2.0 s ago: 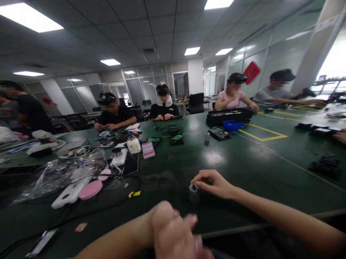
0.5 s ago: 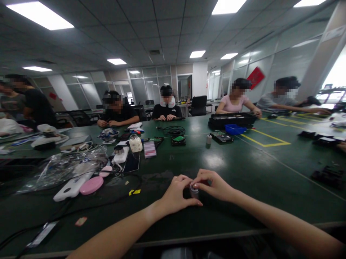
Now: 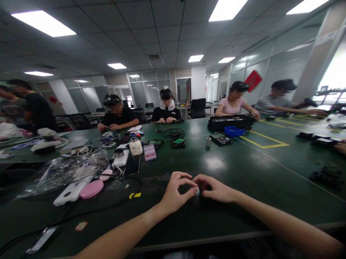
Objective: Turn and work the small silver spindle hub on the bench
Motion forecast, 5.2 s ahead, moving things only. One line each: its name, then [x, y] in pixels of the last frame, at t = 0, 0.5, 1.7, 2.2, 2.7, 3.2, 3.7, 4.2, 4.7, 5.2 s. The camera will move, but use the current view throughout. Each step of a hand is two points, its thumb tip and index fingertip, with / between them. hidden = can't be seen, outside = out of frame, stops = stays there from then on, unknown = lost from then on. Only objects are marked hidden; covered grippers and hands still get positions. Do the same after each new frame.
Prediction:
small silver cylindrical spindle hub: [196, 194] [194, 191] [184, 152] [184, 152] [184, 152] [183, 155] [183, 154] [183, 151] stops
left hand: [196, 189]/[196, 187] [188, 174]/[188, 173] [181, 145]/[183, 148] unknown
right hand: [202, 194]/[193, 187] [193, 201]/[194, 193] [181, 157]/[182, 155] unknown

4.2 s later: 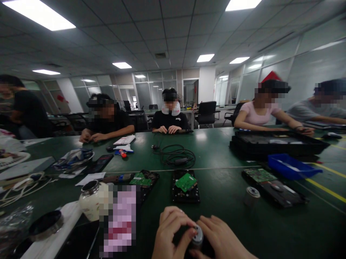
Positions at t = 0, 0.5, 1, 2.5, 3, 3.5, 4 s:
left hand: [194, 230]/[195, 230] [196, 234]/[199, 227] [198, 236]/[198, 229] [186, 216]/[188, 216] [196, 230]/[199, 229] [210, 257]/[197, 213] [208, 257]/[202, 227]
right hand: [194, 255]/[194, 237] [197, 253]/[193, 233] [196, 250]/[194, 235] [194, 253]/[194, 238] [195, 251]/[194, 241] [211, 249]/[199, 225] [197, 257]/[183, 230]

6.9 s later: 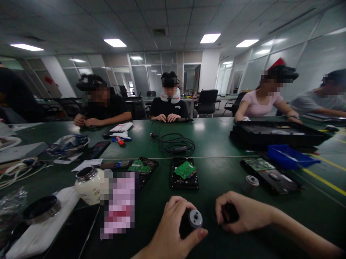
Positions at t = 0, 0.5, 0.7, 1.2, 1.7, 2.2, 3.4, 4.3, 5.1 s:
left hand: [205, 231]/[196, 214] [205, 237]/[198, 214] [205, 239]/[197, 217] [204, 239]/[198, 218] [206, 239]/[199, 218] [208, 240]/[201, 217] [194, 218]/[201, 213] [182, 203]/[182, 203] [208, 250]/[192, 192]
right hand: [229, 232]/[222, 227] [200, 219]/[198, 212] [197, 220]/[196, 219] [195, 219]/[195, 215] [217, 212]/[220, 212] [197, 216]/[204, 225] [197, 246]/[188, 212] [200, 240]/[189, 209] [209, 240]/[197, 199]

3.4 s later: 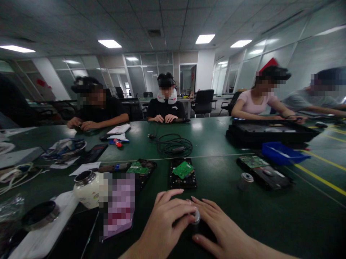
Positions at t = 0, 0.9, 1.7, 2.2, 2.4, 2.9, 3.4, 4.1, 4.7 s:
left hand: [193, 216]/[199, 210] [180, 202]/[180, 202] [206, 245]/[190, 191] [196, 239]/[199, 213] [197, 238]/[198, 213] stops
right hand: [196, 243]/[187, 210] [199, 237]/[187, 207] [207, 236]/[195, 198] [209, 238]/[184, 219] [208, 227]/[193, 202] [210, 204]/[205, 186] [200, 206]/[196, 202] [193, 218]/[191, 214] [211, 197]/[211, 198]

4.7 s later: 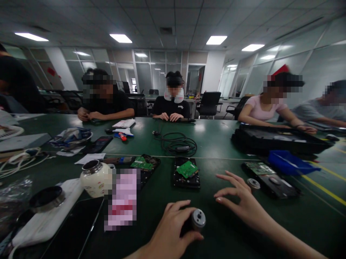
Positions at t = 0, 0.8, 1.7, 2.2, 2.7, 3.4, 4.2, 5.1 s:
right hand: [215, 199]/[215, 199] [198, 215]/[196, 211] [215, 202]/[214, 202] [198, 212]/[196, 211] [198, 207]/[198, 208] [215, 205]/[215, 203] [200, 222]/[194, 205] [215, 197]/[212, 196]

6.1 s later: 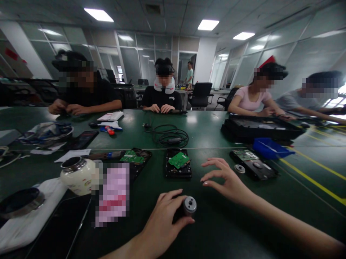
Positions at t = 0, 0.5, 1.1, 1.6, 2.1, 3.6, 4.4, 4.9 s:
left hand: [190, 221]/[191, 200] [191, 221]/[192, 200] [195, 223]/[186, 189] [185, 189]/[187, 187] [177, 187]/[178, 186] [194, 203]/[192, 196] [180, 188]/[180, 187] [191, 202]/[197, 197]
right hand: [203, 185]/[202, 184] [195, 195]/[193, 194] [192, 220]/[186, 189] [189, 222]/[183, 199] stops

